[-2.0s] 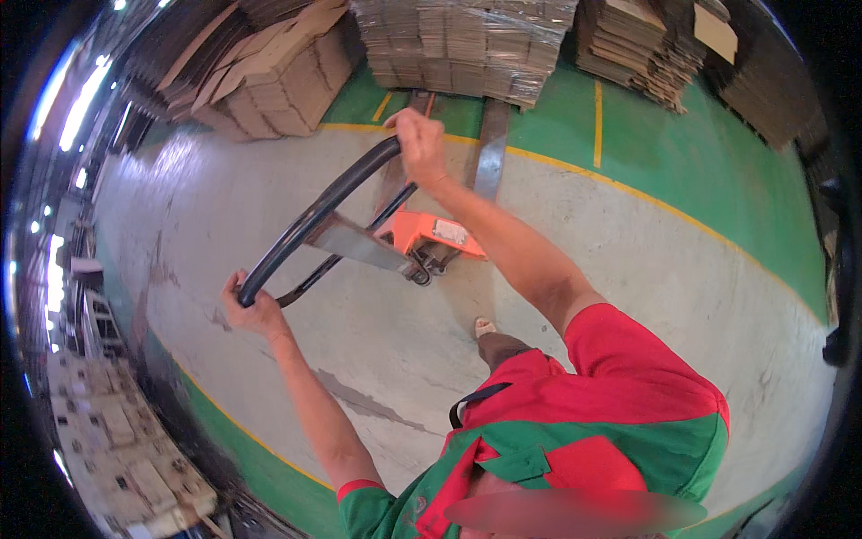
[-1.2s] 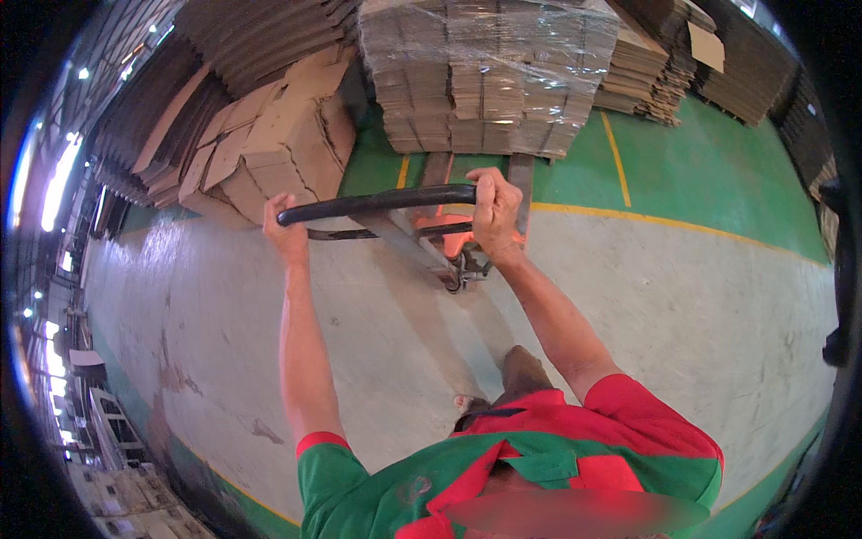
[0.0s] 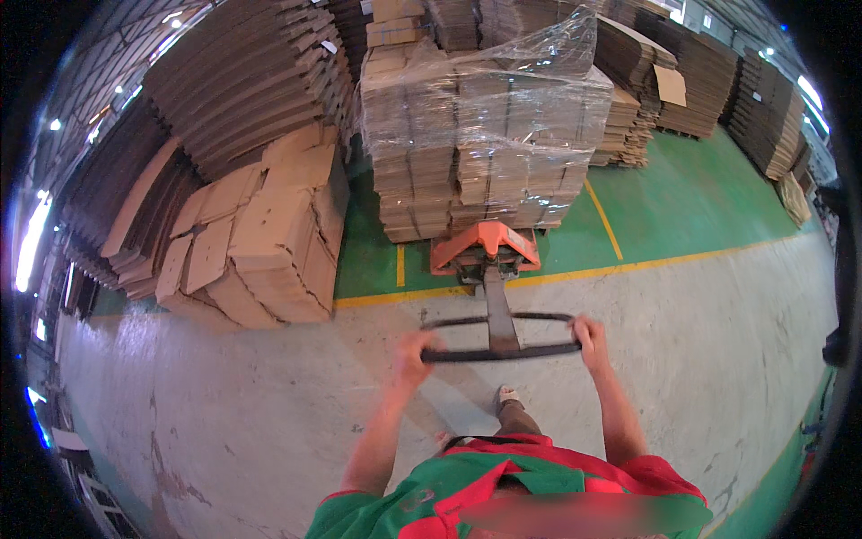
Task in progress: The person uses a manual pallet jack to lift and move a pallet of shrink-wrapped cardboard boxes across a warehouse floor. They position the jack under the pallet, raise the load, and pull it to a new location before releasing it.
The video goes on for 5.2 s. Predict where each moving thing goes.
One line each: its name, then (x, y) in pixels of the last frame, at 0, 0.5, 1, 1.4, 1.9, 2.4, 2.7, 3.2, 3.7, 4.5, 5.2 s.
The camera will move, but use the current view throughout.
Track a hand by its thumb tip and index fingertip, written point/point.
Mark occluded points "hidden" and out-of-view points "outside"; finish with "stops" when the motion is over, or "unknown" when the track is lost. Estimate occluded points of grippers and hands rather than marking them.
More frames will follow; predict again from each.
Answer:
orange manual pallet jack: (488, 256) (470, 270) (474, 268) (476, 268) (473, 272) (483, 272) (481, 272) (481, 271) (481, 265) (485, 271) (491, 273)
left hand: (440, 345)/(434, 336) (456, 351)/(455, 337) (457, 403)/(458, 394) (455, 415)/(455, 405) (458, 350)/(454, 335) (453, 421)/(453, 411) (454, 381)/(452, 362) (460, 386)/(460, 370) (454, 450)/(456, 437) (453, 431)/(453, 422) (451, 420)/(451, 413)
right hand: (576, 323)/(570, 331) (560, 323)/(567, 323) (548, 379)/(556, 379) (545, 400)/(551, 397) (558, 325)/(564, 324) (527, 403)/(539, 397) (548, 360)/(555, 357) (544, 361)/(554, 357) (511, 438)/(522, 434) (516, 419)/(529, 414) (513, 406)/(529, 403)

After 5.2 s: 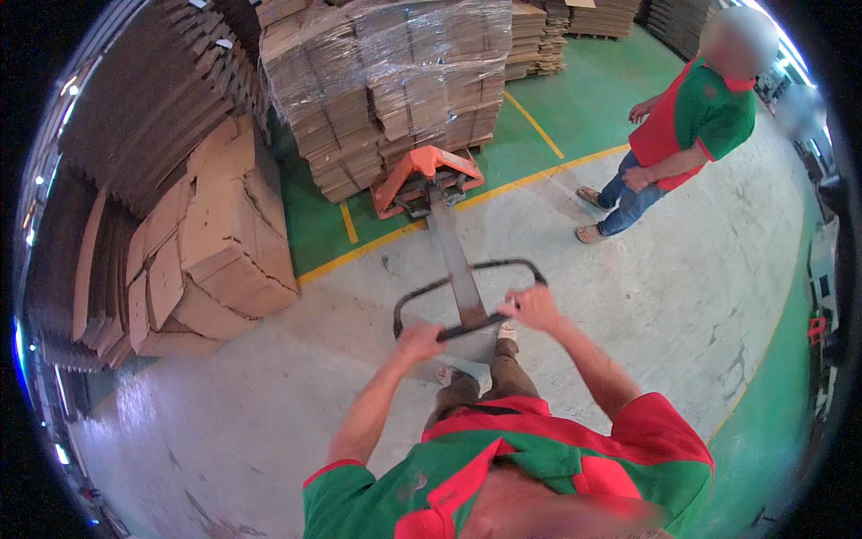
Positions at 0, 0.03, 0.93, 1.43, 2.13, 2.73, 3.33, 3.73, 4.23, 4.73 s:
orange manual pallet jack: (432, 185) (433, 185) (435, 186) (430, 188) (424, 200) (428, 194) (448, 190) (453, 189) (463, 198) (478, 211)
left hand: (442, 344)/(440, 338) (437, 329)/(434, 321) (417, 281)/(414, 262) (433, 304)/(429, 295) (423, 272)/(422, 262) (428, 289)/(424, 276) (421, 289)/(418, 280) (450, 348)/(444, 339) (476, 351)/(473, 345) (493, 325)/(487, 320)
right hand: (498, 308)/(512, 302) (496, 292)/(510, 285) (484, 238)/(500, 232) (490, 268)/(506, 260) (494, 228)/(504, 220) (488, 246)/(502, 239) (480, 253)/(501, 248) (495, 322)/(516, 315) (520, 329)/(538, 318) (534, 301)/(548, 286)

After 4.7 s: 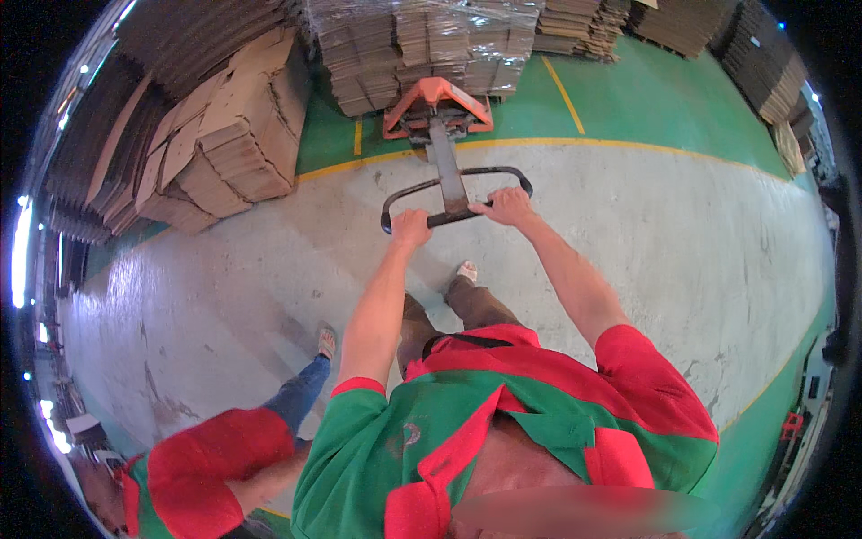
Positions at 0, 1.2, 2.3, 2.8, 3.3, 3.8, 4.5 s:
orange manual pallet jack: (436, 113) (428, 123) (448, 107) (463, 84) (466, 71) (465, 81) (507, 95)
left hand: (429, 229)/(425, 223) (427, 238)/(420, 230) (423, 247)/(415, 242) (441, 236)/(433, 230) (449, 192)/(436, 182) (497, 283)/(483, 277) (513, 259)/(503, 252)
right hand: (471, 210)/(496, 207) (465, 224)/(493, 219) (467, 227)/(496, 225) (493, 204)/(518, 202) (511, 144)/(532, 147) (548, 247)/(562, 243) (568, 223)/(576, 209)

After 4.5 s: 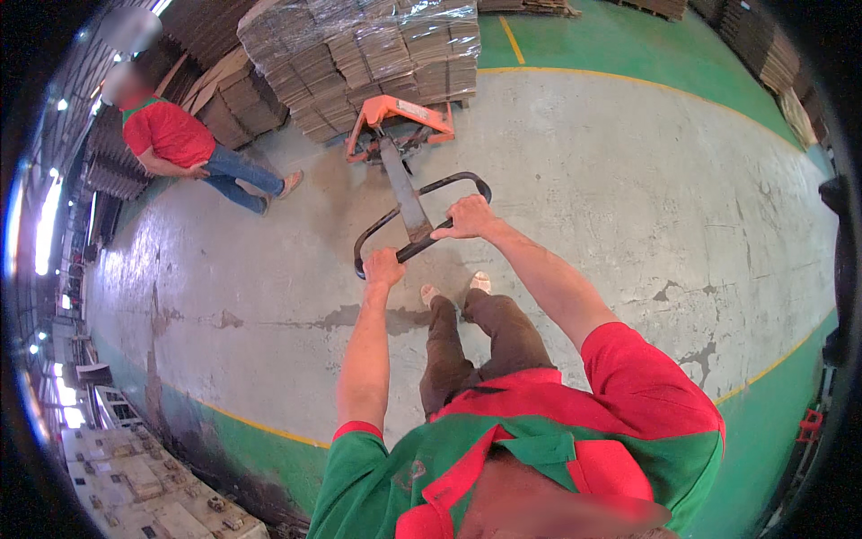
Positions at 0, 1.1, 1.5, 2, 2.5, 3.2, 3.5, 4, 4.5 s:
orange manual pallet jack: (389, 133) (441, 28) outside outside outside outside outside (455, 20) outside
pallet of shrink-wrapped cardboard: (364, 54) outside outside outside outside outside outside outside outside
left hand: (404, 266)/(398, 260) (388, 235)/(361, 237) (351, 126)/(327, 117) outside outside outside outside (651, 90)/(644, 80) (599, 34)/(593, 24)
right hand: (434, 241)/(458, 223) (480, 176)/(490, 140) outside outside outside outside outside (622, 36)/(611, 31) outside

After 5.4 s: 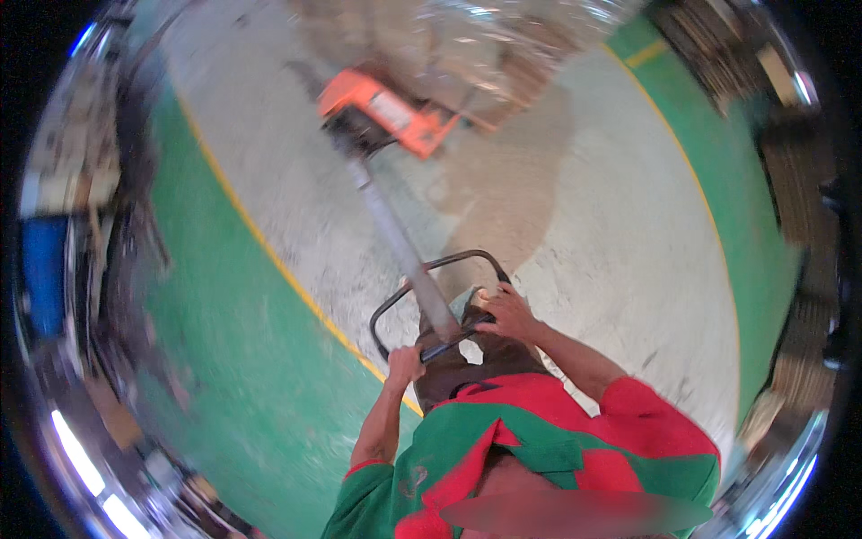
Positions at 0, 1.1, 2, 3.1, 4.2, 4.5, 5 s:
orange manual pallet jack: (372, 119) (523, 121) (749, 171) (831, 234) (825, 224) hidden hidden
pallet of shrink-wrapped cardboard: (478, 40) outside hidden hidden hidden hidden hidden
left hand: (423, 359)/(417, 354) (535, 353)/(514, 359) (769, 218)/(759, 249) (813, 239)/(810, 247) (827, 246)/(826, 253) (837, 250)/(836, 254) unknown
right hand: (476, 333)/(482, 308) (590, 295)/(596, 261) (758, 314)/(753, 314) (747, 338)/(742, 340) (817, 242)/(814, 241) (826, 222)/(824, 218) unknown

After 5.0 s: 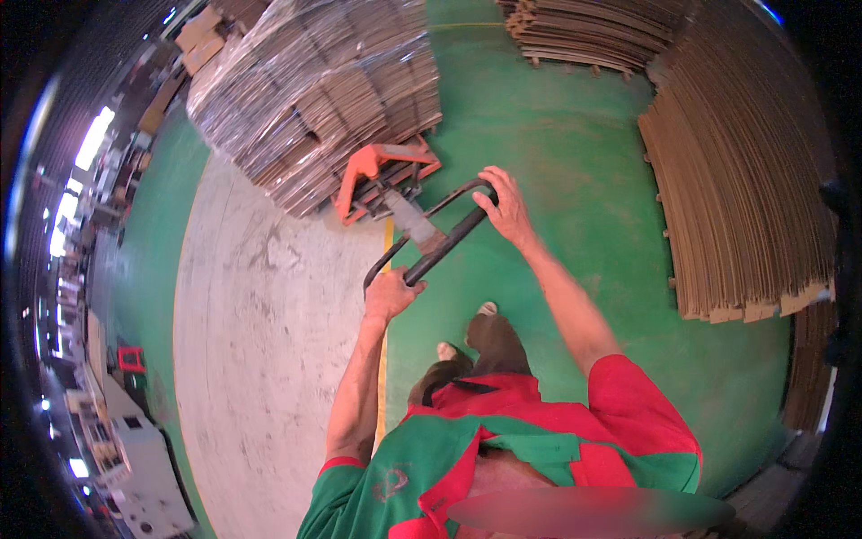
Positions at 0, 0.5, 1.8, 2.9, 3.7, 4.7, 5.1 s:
orange manual pallet jack: (382, 181) (396, 139) (411, 88) (387, 48) (361, 62) (308, 102) (307, 96)
pallet of shrink-wrapped cardboard: (317, 97) (329, 66) (353, 25) (339, 6) (352, 21) (326, 33) (324, 30)
left hand: (423, 283)/(406, 279) (451, 266)/(435, 266) (294, 208)/(276, 206) (289, 101)/(278, 97) (274, 85)/(269, 84) (198, 148)/(195, 145) (215, 118)/(211, 115)
right hand: (478, 194)/(488, 182) (494, 167)/(510, 169) (397, 114)/(409, 104) (340, 25)/(340, 25) (289, 46)/(289, 51) (246, 71)/(254, 73) (261, 61)/(267, 62)

